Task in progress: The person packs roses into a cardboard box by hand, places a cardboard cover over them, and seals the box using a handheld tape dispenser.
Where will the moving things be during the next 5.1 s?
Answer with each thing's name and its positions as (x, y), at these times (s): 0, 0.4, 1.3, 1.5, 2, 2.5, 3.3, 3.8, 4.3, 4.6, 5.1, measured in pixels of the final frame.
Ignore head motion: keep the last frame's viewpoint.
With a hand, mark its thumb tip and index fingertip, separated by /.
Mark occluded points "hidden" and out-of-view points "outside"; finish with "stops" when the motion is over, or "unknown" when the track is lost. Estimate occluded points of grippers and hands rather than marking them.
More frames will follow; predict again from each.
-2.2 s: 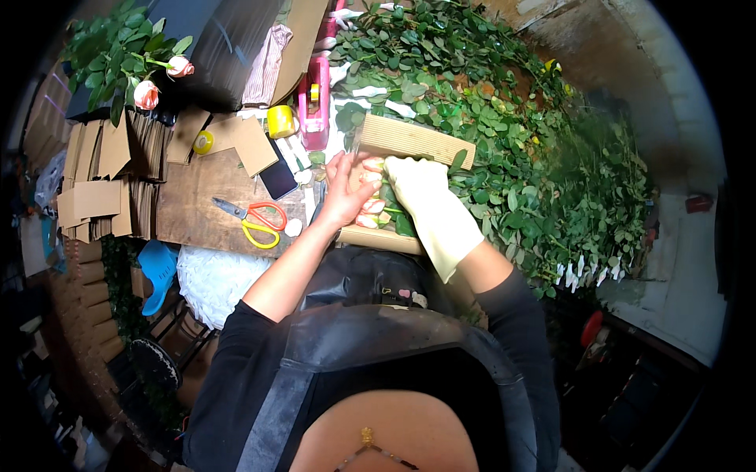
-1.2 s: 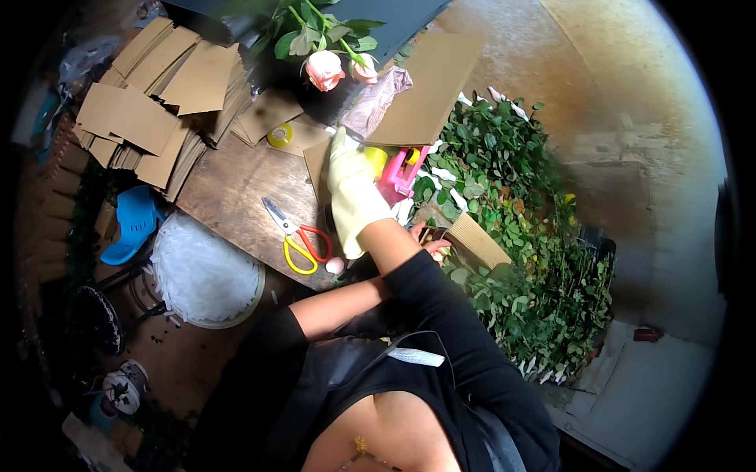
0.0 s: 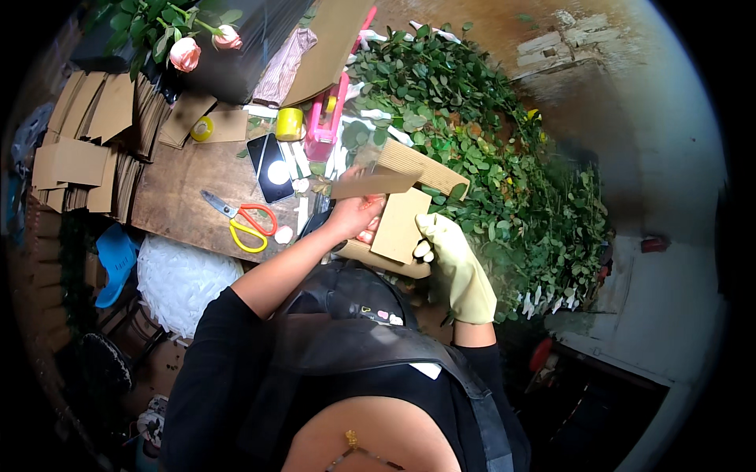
bunch of peach roses: (370, 228) (365, 209) (365, 209) (365, 209) (369, 209) (370, 208) (370, 207) (372, 206) (373, 206) (373, 205) (367, 203)
flat cardboard sheet: (400, 224) (385, 212) (410, 222) (446, 368) (426, 395) (426, 395) (426, 395) (426, 395) (426, 395) (426, 395) (388, 211)
flat cardboard sheet: (372, 185) (328, 188) (235, 123) stops
left hand: (382, 203)/(383, 179) (339, 182)/(351, 174) (340, 170)/(343, 167) (327, 192)/(328, 187) (372, 197)/(363, 186) (375, 195)/(367, 183) (368, 206)/(360, 198) (370, 220)/(359, 196) (373, 220)/(361, 198) (376, 222)/(364, 198) (331, 192)/(328, 184)
right hand: (419, 215)/(417, 225) (401, 205)/(404, 220) (431, 234)/(428, 238) (433, 324)/(431, 308) (404, 203)/(403, 186) (398, 197)/(396, 179) (380, 227)/(388, 226) (390, 236)/(393, 233) (375, 236)/(389, 236) (413, 329)/(414, 311) (407, 220)/(410, 228)

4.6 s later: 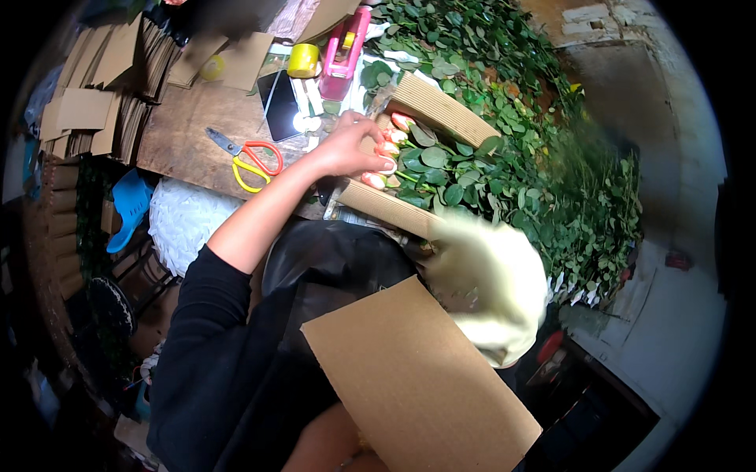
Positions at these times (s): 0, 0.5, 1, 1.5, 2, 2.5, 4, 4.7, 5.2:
flat cardboard sheet: (419, 378) (404, 159) (405, 166) (400, 161) hidden hidden hidden hidden hidden
black plier stapler: (324, 189) (324, 189) (324, 189) (324, 189) (324, 189) hidden (340, 142) (320, 142) hidden
left hand: (390, 170)/(380, 143) (340, 132)/(339, 123) (378, 185)/(415, 130) (374, 180)/(409, 128) (398, 146)/(398, 138) (391, 177)/(410, 164) (319, 171)/(331, 135) (303, 171)/(312, 146) (329, 160)/(329, 153)
right hand: (405, 294)/(409, 272) (425, 170)/(427, 179) (415, 166)/(423, 173) (409, 237)/(409, 217) (416, 159)/(429, 146) (446, 106)/(461, 80) (416, 182)/(412, 152) (420, 182)/(414, 152) (427, 179)/(420, 151)

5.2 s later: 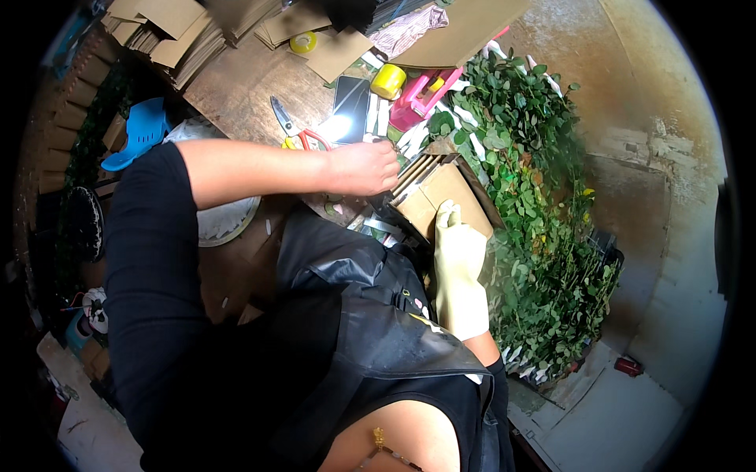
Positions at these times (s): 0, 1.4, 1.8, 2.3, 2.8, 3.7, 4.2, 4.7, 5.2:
corrugated cardboard box wrap: (443, 198) (460, 212) (449, 211) (441, 205) (439, 205) (453, 214) stops
black plier stapler: hidden (389, 147) (469, 239) (499, 274) (460, 271) (453, 216) (377, 173) (362, 175) (362, 175)
left hand: (379, 181)/(381, 175) (369, 150)/(377, 127) (427, 242)/(455, 211) (426, 240)/(467, 216) (428, 239)/(461, 219) (434, 236)/(449, 187) (364, 177)/(378, 149) (410, 88)/(396, 94) (411, 146)/(393, 147)
right hand: (450, 231)/(453, 205) (414, 249)/(456, 214) (439, 246)/(465, 229) (471, 267)/(482, 263) (441, 290)/(463, 269) (454, 262)/(475, 237) (474, 278)/(491, 263) (452, 277)/(468, 255) (471, 283)/(490, 264)

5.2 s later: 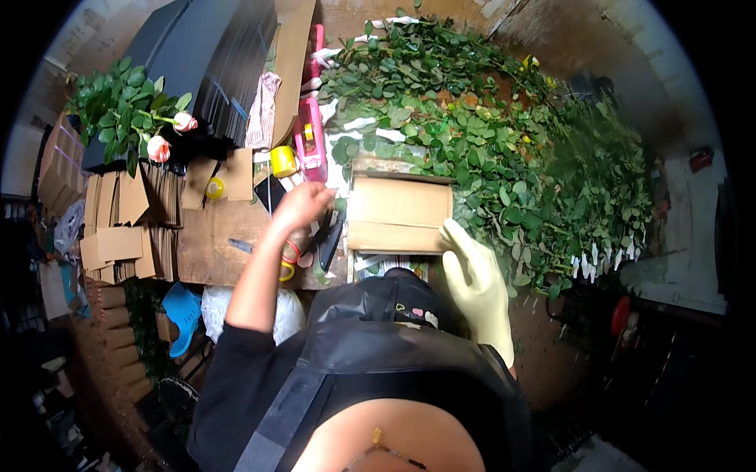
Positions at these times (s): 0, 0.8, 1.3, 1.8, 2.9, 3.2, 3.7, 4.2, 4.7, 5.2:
corrugated cardboard box wrap: (399, 214) (399, 214) (399, 214) (399, 214) (399, 214) (399, 214) (442, 213) (501, 385) (496, 460) outside
bunch of peach roses: hidden hidden hidden hidden hidden hidden hidden (484, 410) outside outside
left hand: (332, 191)/(325, 203) (309, 152)/(304, 165) (297, 207)/(309, 212) (345, 162)/(352, 161) (293, 239)/(289, 227) (301, 233)/(298, 225) (346, 176)/(385, 177) (544, 397)/(550, 385) (551, 462)/(544, 471) (528, 460)/(512, 471)
right hand: (448, 257)/(450, 228) (375, 247)/(375, 237) (318, 241)/(320, 249) (389, 258)/(370, 264) (413, 269)/(416, 278) (341, 249)/(346, 234) (374, 287)/(397, 277) (498, 382)/(477, 386) outside/(509, 469) outside

